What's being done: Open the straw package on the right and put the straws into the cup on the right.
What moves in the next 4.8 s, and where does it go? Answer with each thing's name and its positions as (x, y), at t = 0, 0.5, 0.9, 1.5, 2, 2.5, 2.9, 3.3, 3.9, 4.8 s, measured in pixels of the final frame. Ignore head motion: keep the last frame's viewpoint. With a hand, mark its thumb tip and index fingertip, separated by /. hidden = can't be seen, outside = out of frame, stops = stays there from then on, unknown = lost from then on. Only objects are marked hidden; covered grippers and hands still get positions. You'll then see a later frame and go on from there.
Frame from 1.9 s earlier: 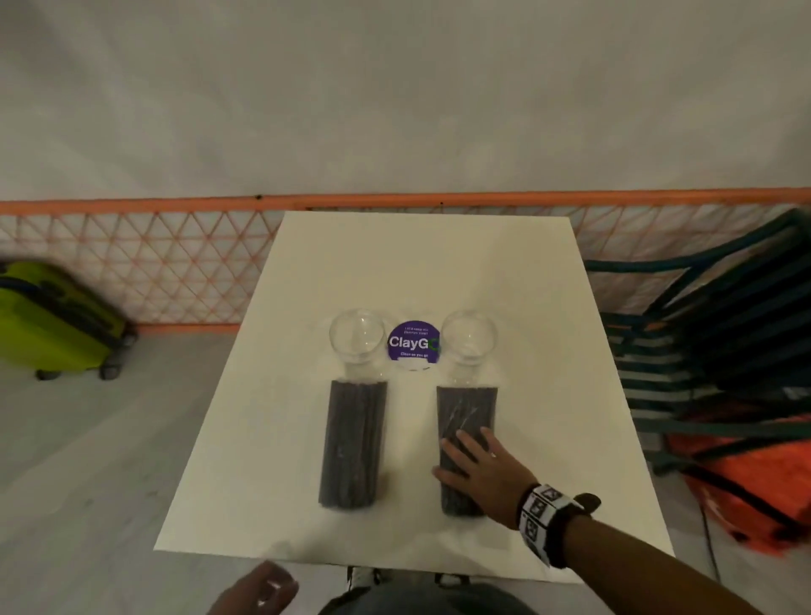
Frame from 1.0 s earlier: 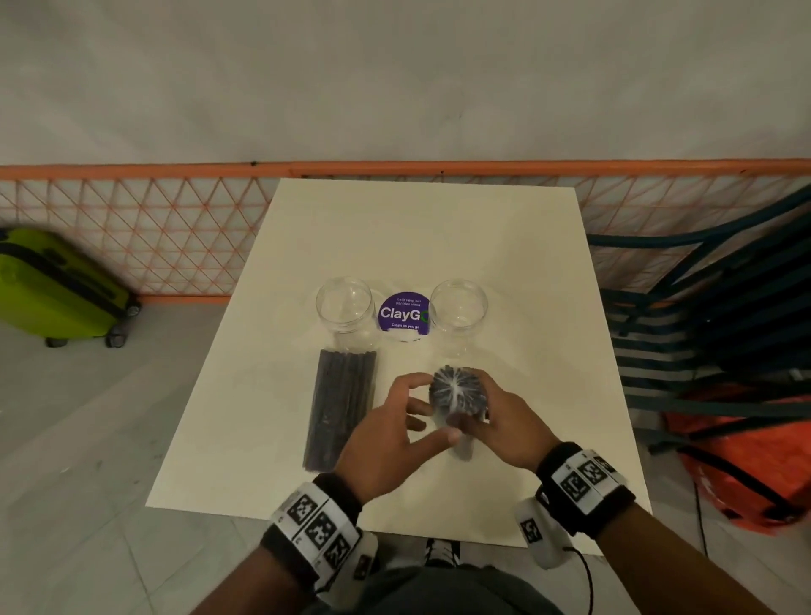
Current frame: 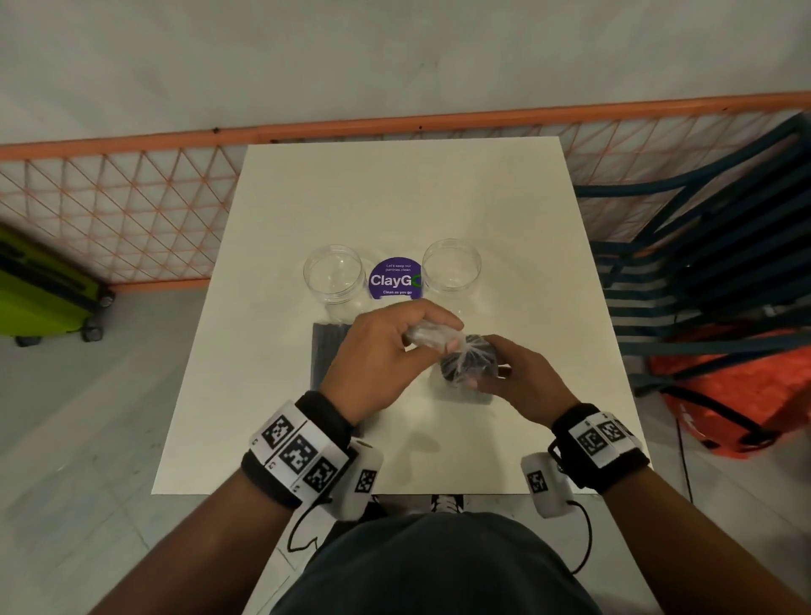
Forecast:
bundle of black straws: (468, 364) (441, 365) (459, 360) (464, 345) (460, 360) (454, 371) (462, 370) (463, 363) (467, 363) (458, 353)
clear plastic straw wrapper: (459, 353) (441, 345) (456, 341) (461, 324) (466, 346) (450, 369) (450, 376) (454, 362) stops
left hand: (454, 341)/(458, 327) (459, 316)/(467, 290) (458, 311)/(463, 282) (454, 313)/(474, 241) (458, 376)/(445, 307) (433, 380)/(435, 350) (436, 386)/(432, 375) (444, 369)/(444, 347) (462, 382)/(450, 358) (464, 376)/(447, 358)
right hand: (470, 383)/(467, 349) (472, 379)/(479, 320) (497, 375)/(479, 337) (446, 391)/(469, 315) (462, 371)/(467, 343) (438, 388)/(446, 330) (442, 396)/(449, 354) (439, 392)/(461, 338) (452, 401)/(468, 336) (455, 382)/(459, 356)

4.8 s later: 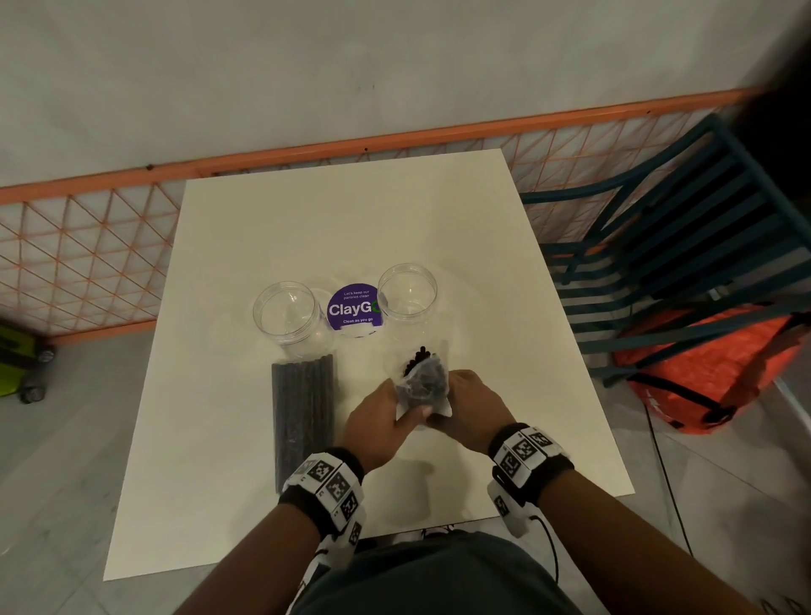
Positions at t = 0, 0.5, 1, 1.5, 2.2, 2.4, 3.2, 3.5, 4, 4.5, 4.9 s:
bundle of black straws: (423, 380) (424, 379) (433, 374) (402, 365) (401, 373) (392, 360) (454, 215) (426, 250) (417, 275) stops
clear plastic straw wrapper: (423, 388) (424, 396) (429, 394) (400, 378) (379, 423) (355, 408) (484, 155) (452, 193) (500, 184) (592, 228) (474, 331)
left hand: (431, 406)/(413, 387) (425, 415)/(415, 392) (440, 438)/(431, 394) (420, 420)/(414, 385) (403, 411)/(407, 388) (370, 361)/(385, 380) (364, 409)/(361, 398) (329, 479)/(325, 472) (324, 476)/(321, 469) (316, 482)/(313, 477) (324, 486)/(320, 477)
right hand: (423, 412)/(424, 384) (402, 413)/(413, 375) (405, 399)/(410, 380) (388, 403)/(399, 373) (380, 375)/(343, 371) (363, 352)/(344, 345) (418, 206)/(452, 190) (390, 240)/(424, 221) (418, 222)/(453, 197) (506, 275)/(513, 278) (452, 377)/(487, 370)

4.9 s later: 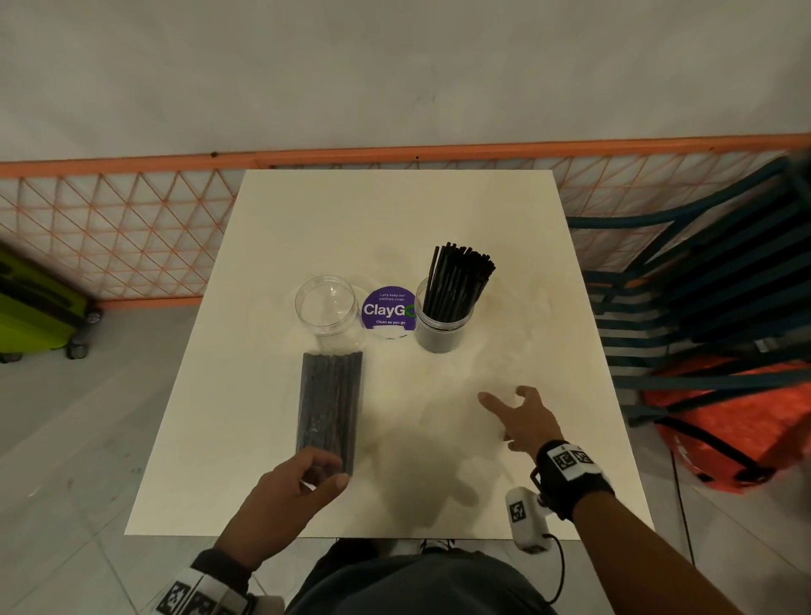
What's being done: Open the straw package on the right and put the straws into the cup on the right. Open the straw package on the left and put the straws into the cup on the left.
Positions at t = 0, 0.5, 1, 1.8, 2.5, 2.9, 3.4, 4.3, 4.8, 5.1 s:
bundle of thick black straws: (329, 412) (329, 412) (280, 420) (221, 362) (132, 374) (163, 379) (178, 388) (256, 384) (260, 373) (258, 370)
clear plastic straw wrapper: (329, 412) (329, 412) (280, 420) (223, 367) (127, 367) (160, 364) (181, 372) (264, 364) (260, 373) (258, 370)
left hand: (344, 478)/(340, 469) (318, 447)/(298, 430) (327, 454)/(313, 432) (308, 397)/(286, 334) (282, 343)/(287, 302) (280, 336)/(276, 317) (298, 329)/(291, 312) (312, 410)/(307, 372) (313, 403)/(308, 377) (316, 406)/(306, 364)
right hand: (480, 391)/(514, 389) (472, 446)/(480, 440) (347, 467)/(367, 447) (333, 382)/(339, 361) (311, 400)/(332, 328) (296, 409)/(329, 330) (301, 402)/(321, 360) (337, 396)/(339, 363) (329, 398)/(339, 349) (335, 397)/(336, 355)

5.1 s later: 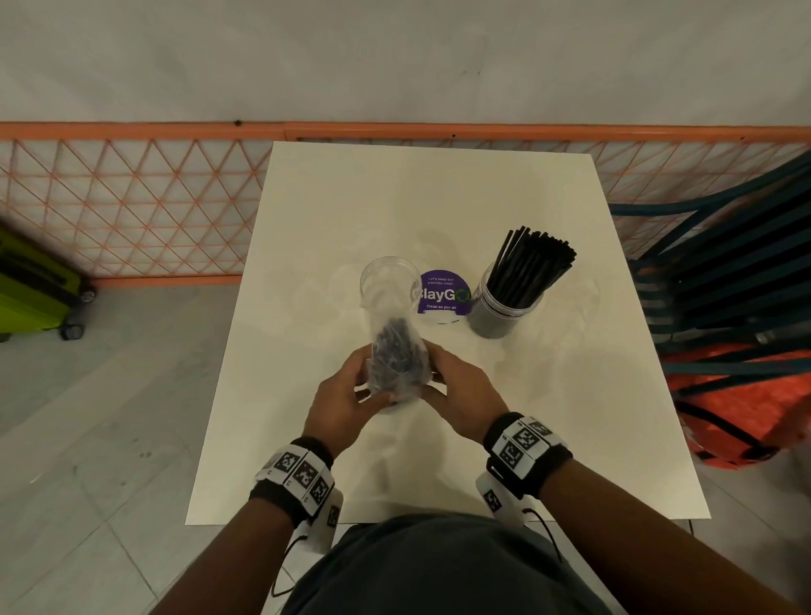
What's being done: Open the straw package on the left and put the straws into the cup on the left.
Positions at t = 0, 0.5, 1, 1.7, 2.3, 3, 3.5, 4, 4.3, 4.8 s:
bundle of thick black straws: (398, 360) (403, 357) (402, 363) (416, 354) (390, 336) (388, 245) (431, 223) (396, 278) stops
clear plastic straw wrapper: (398, 360) (401, 368) (400, 383) (408, 369) (384, 348) (385, 255) (446, 198) (448, 207) (540, 206) (582, 360)
left hand: (395, 394)/(382, 350) (407, 388)/(388, 351) (403, 402)/(387, 359) (404, 426)/(386, 359) (393, 404)/(393, 369) (292, 220)/(369, 290) (356, 216)/(367, 225) (318, 343)/(320, 346) (330, 357)/(332, 358) (370, 373)/(371, 371)
right hand: (415, 385)/(413, 341) (410, 386)/(415, 338) (411, 395)/(414, 359) (392, 405)/(397, 386) (403, 373)/(371, 350) (361, 272)/(382, 204) (414, 191)/(449, 172) (435, 202)/(456, 186) (539, 181)/(532, 177) (565, 343)/(564, 381)

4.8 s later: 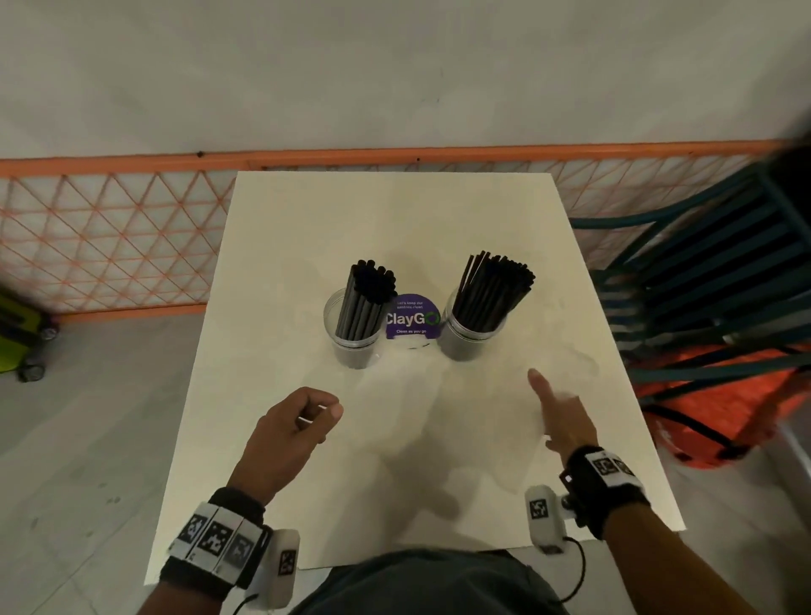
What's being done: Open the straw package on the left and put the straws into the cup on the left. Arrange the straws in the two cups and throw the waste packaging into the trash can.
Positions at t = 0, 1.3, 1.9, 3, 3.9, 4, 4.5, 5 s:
bundle of black straws: (485, 298) (485, 298) (485, 298) (507, 287) (503, 286) (505, 287) (494, 299) (494, 299)
clear plastic straw wrapper: (526, 355) hidden hidden hidden hidden hidden hidden (502, 425)
clear plastic straw wrapper: (558, 387) (558, 387) (558, 387) (558, 387) (558, 387) (558, 387) (558, 387) (493, 427)
left hand: (335, 409)/(337, 408) (398, 307)/(367, 267) (390, 310)/(359, 262) (512, 317)/(492, 271) (511, 312)/(494, 272) (512, 314)/(494, 272) (527, 313)/(466, 250) (490, 443)/(489, 415)
right hand: (531, 366)/(536, 401) (366, 306)/(390, 246) (350, 289)/(375, 244) (501, 298)/(525, 255) (492, 284)/(513, 260) (492, 287)/(520, 257) (552, 301)/(573, 280) (493, 411)/(500, 385)

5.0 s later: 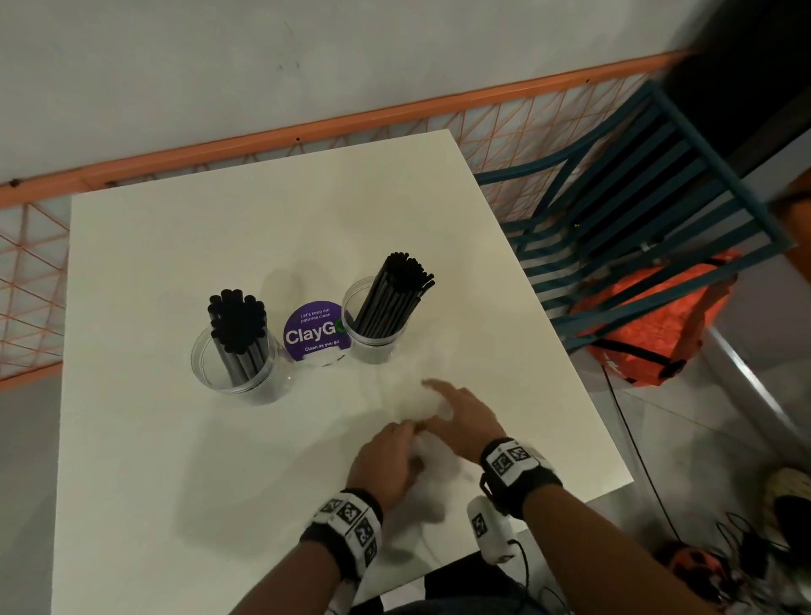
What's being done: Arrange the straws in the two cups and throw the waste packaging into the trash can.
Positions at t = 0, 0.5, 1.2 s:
clear plastic straw wrapper: (428, 437) (415, 463) (617, 488)
clear plastic straw wrapper: (433, 425) (418, 473) (629, 488)
left hand: (423, 454)/(419, 421) (420, 430)/(453, 452) (629, 508)/(605, 454)
right hand: (421, 418)/(426, 385) (403, 481)/(433, 423) (610, 491)/(604, 467)

